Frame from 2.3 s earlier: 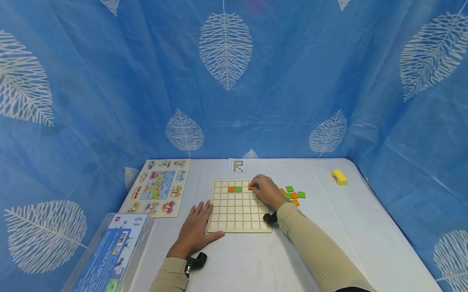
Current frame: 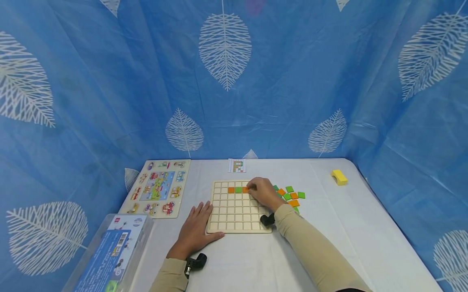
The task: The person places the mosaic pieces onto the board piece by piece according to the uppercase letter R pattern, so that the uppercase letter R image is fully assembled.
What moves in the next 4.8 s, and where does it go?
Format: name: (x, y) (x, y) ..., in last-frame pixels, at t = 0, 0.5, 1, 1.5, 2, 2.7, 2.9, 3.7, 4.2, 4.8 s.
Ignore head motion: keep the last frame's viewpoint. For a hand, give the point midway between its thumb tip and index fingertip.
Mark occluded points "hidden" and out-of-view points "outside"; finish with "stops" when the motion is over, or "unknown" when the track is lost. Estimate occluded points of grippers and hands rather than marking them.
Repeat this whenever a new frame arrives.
dark green quarter-circle tile: (276, 188) (275, 188) (275, 188) (275, 187) (275, 187) (274, 186) (274, 184) (269, 183) (262, 184) (255, 187)
right hand: (249, 190) (264, 184) (273, 185) (274, 187) (274, 188) (275, 185) (275, 183) (270, 182) (264, 183) (255, 185)

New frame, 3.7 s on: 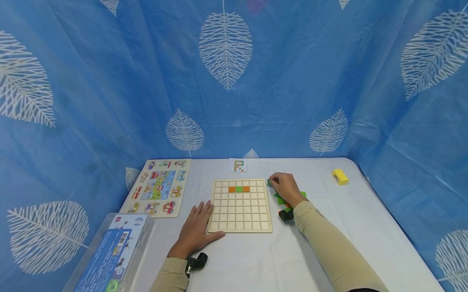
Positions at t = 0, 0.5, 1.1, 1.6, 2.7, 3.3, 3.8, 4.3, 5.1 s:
dark green quarter-circle tile: (271, 183) (263, 184) (256, 186) (253, 189) stops
right hand: (271, 182) (265, 182) (257, 185) (254, 187) (254, 189) (262, 184) (273, 183) (286, 183) (289, 186)

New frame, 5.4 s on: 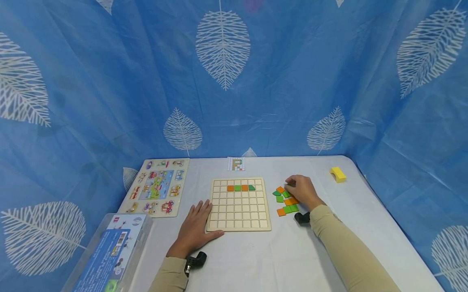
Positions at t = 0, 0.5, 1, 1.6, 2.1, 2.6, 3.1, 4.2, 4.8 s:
light green square tile: (289, 187) (290, 185) (287, 183) (277, 185) (265, 188) (257, 191) (252, 194) stops
right hand: (287, 185) (288, 186) (285, 185) (276, 185) (265, 189) (256, 192) (251, 195) (256, 193) (274, 187)

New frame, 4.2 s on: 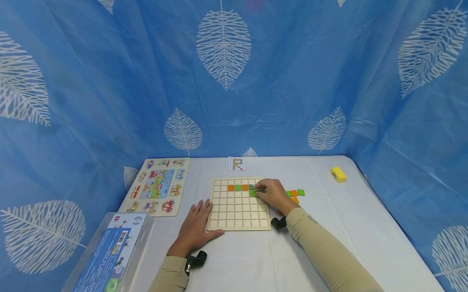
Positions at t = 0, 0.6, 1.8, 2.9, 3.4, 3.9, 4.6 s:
dark green quarter-circle tile: (277, 193) (277, 193) (276, 193) (276, 191) (276, 188) (272, 188) (258, 196)
right hand: (256, 192) (274, 187) (276, 195) (275, 193) (277, 188) (273, 189) (260, 194)

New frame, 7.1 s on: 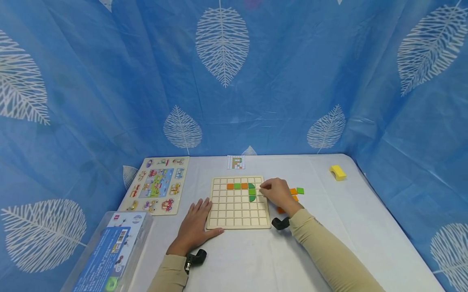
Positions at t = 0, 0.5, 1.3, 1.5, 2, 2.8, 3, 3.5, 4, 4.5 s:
right hand: (262, 189) (270, 184) (281, 184) (282, 185) (283, 187) (282, 188) (282, 188) (281, 188) (281, 187) (278, 186)

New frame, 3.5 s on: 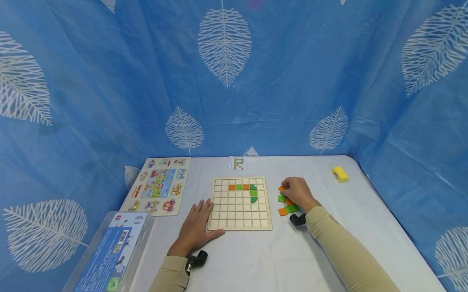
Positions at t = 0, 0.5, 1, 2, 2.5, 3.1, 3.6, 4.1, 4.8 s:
orange square tile: (282, 189) (281, 189) (278, 188) (269, 189) (262, 192) (253, 197) (247, 199) stops
right hand: (283, 189) (283, 188) (279, 187) (270, 190) (263, 192) (253, 197) (247, 200) stops

